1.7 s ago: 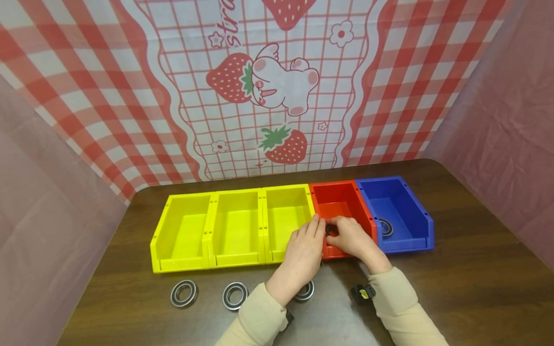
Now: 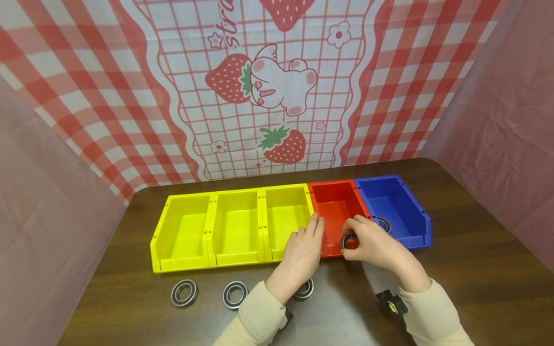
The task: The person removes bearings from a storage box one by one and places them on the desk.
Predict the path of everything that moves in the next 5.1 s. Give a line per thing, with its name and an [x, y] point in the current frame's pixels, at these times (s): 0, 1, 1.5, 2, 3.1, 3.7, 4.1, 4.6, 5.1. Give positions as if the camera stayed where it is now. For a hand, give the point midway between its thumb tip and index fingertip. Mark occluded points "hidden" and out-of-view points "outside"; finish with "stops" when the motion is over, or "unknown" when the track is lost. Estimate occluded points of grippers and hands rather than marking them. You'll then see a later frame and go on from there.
steel ball bearing with black seal: [351, 242] [348, 282] stops
right hand: [348, 242] [346, 283] [344, 283] [344, 284] [344, 284] [354, 267] [391, 220] [387, 215] [382, 216]

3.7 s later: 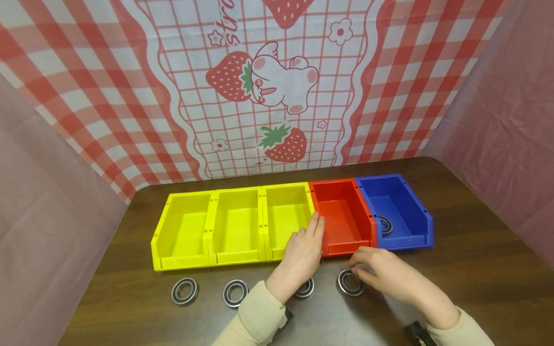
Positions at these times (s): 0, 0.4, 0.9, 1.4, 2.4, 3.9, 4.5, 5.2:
steel ball bearing with black seal: [383, 225] [383, 225] [383, 225] [383, 225] [382, 221] [384, 218] [390, 220] [400, 230]
right hand: [355, 267] [392, 219] [389, 214] [383, 215] [383, 220] [389, 219] [390, 219] [398, 229]

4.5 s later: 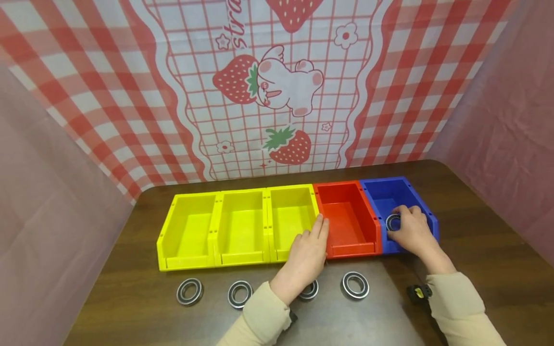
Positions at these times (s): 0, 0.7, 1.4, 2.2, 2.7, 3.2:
steel ball bearing with black seal: [395, 223] [405, 233] [413, 267] [411, 272] stops
right hand: [394, 222] [403, 232] [409, 268] stops

